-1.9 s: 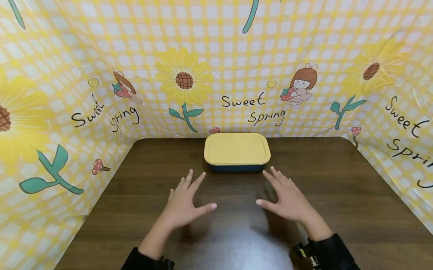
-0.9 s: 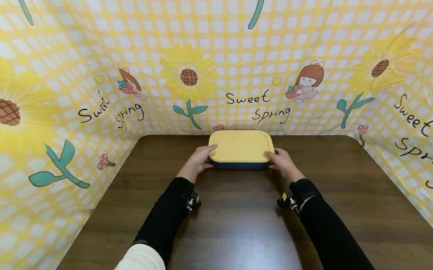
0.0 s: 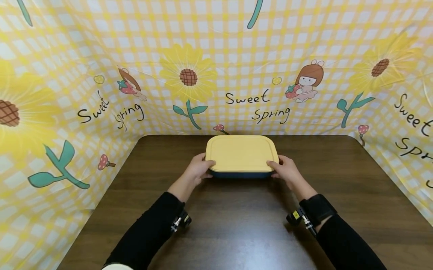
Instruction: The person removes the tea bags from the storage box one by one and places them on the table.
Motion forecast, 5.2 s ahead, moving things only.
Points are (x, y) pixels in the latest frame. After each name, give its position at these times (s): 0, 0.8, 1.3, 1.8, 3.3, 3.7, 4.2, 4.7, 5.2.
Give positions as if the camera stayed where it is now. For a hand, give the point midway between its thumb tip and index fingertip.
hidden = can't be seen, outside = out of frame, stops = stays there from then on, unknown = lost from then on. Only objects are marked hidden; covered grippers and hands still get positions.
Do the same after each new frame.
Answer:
dark blue storage box: (242, 168) (242, 202) (243, 203) (242, 194) stops
yellow box lid: (242, 154) (242, 185) (242, 190) (241, 190) (229, 168) (173, 148) (162, 164) (164, 170) (163, 173)
left hand: (207, 157) (202, 191) (201, 196) (200, 188) (183, 160) (137, 152) (130, 170) (128, 184) (126, 184)
right hand: (261, 160) (267, 191) (266, 196) (271, 188) (270, 167) (275, 174) (276, 179) (275, 181) (272, 186)

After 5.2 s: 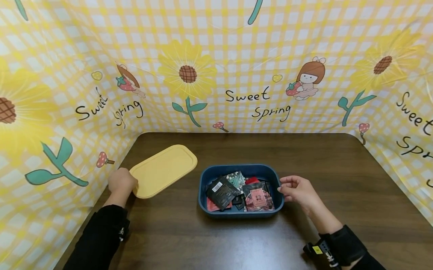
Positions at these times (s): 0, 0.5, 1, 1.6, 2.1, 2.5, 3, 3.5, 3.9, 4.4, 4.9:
dark blue storage box: (241, 191) (241, 191) (241, 191) (241, 191) (238, 189) (234, 190) (228, 188) (227, 186) (227, 186) (230, 187) (233, 188)
pink patterned tea bag: (258, 197) (258, 197) (258, 197) (254, 199) (263, 178) (287, 166) (297, 185) (296, 192) (294, 197) stops
black tea bag with barcode: (222, 193) (222, 193) (222, 193) (222, 193) (222, 193) (222, 193) (222, 193) (222, 193) (222, 193) (222, 193) (217, 180)
left hand: (125, 182) (152, 167) (200, 174) (199, 176) (197, 174) (193, 176) (189, 170) (188, 164) (189, 163) (194, 162) (196, 162)
right hand: (272, 185) (270, 178) (246, 185) (248, 195) (259, 175) (281, 164) (293, 182) (296, 183) (283, 174) (221, 181) (219, 182)

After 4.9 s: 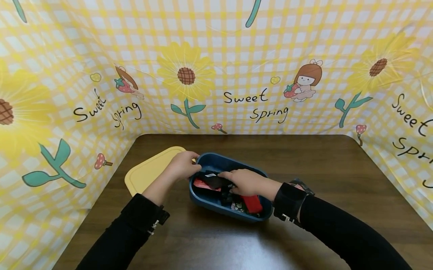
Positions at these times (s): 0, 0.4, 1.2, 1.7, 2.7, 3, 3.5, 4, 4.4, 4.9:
black tea bag with barcode: (215, 180) (220, 178) (237, 182) (278, 158) (301, 192) stops
right hand: (218, 183) (222, 179) (235, 175) (273, 157) (305, 188) (293, 177) (239, 179) (231, 194) (231, 188) (232, 189)

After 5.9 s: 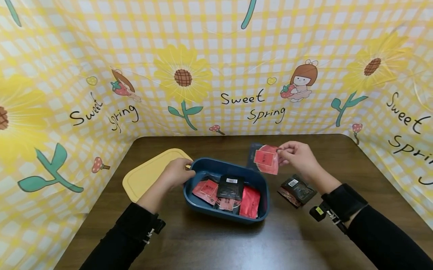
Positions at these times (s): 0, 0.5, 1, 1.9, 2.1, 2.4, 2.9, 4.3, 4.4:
black tea bag with red label: (264, 158) (289, 180) (296, 187) (301, 191) stops
black tea bag with barcode: (231, 187) (231, 187) (231, 187) (231, 187) (230, 191) (229, 191) (235, 185) (303, 181) (303, 180)
right hand: (270, 152) (294, 173) (300, 182) (239, 178) (225, 188) (222, 191) (227, 185) (297, 183) (296, 185)

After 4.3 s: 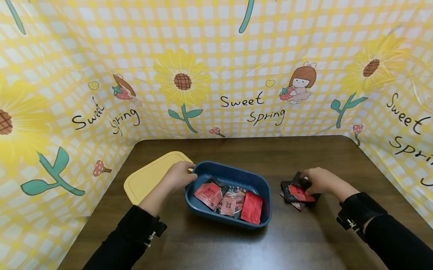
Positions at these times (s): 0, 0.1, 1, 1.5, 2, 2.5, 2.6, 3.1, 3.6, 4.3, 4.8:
bright red tea bag: (252, 208) (252, 208) (252, 208) (252, 208) (248, 209) (251, 202) (252, 198) (278, 175) (304, 188) (305, 194) (309, 196)
right hand: (297, 185) (296, 187) (256, 173) (236, 199) (236, 205) (237, 196) (238, 192) (263, 172) (294, 183) (294, 188) (266, 168)

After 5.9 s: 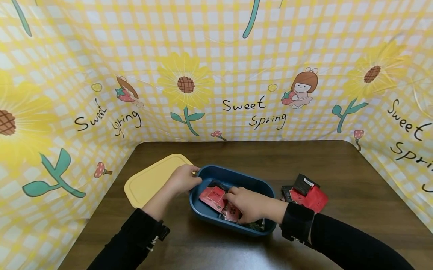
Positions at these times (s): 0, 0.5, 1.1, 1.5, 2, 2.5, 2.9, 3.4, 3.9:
pink patterned tea bag: (231, 210) (232, 203) (245, 193) (260, 182) (298, 182) (303, 190) (302, 191) (306, 190) (306, 190)
black tea bag with red label: (213, 197) (213, 197) (213, 197) (213, 197) (213, 197) (213, 197) (213, 197) (213, 197) (231, 196)
right hand: (222, 210) (228, 196) (242, 186) (259, 173) (298, 175) (304, 184) (301, 181) (240, 188) (220, 200)

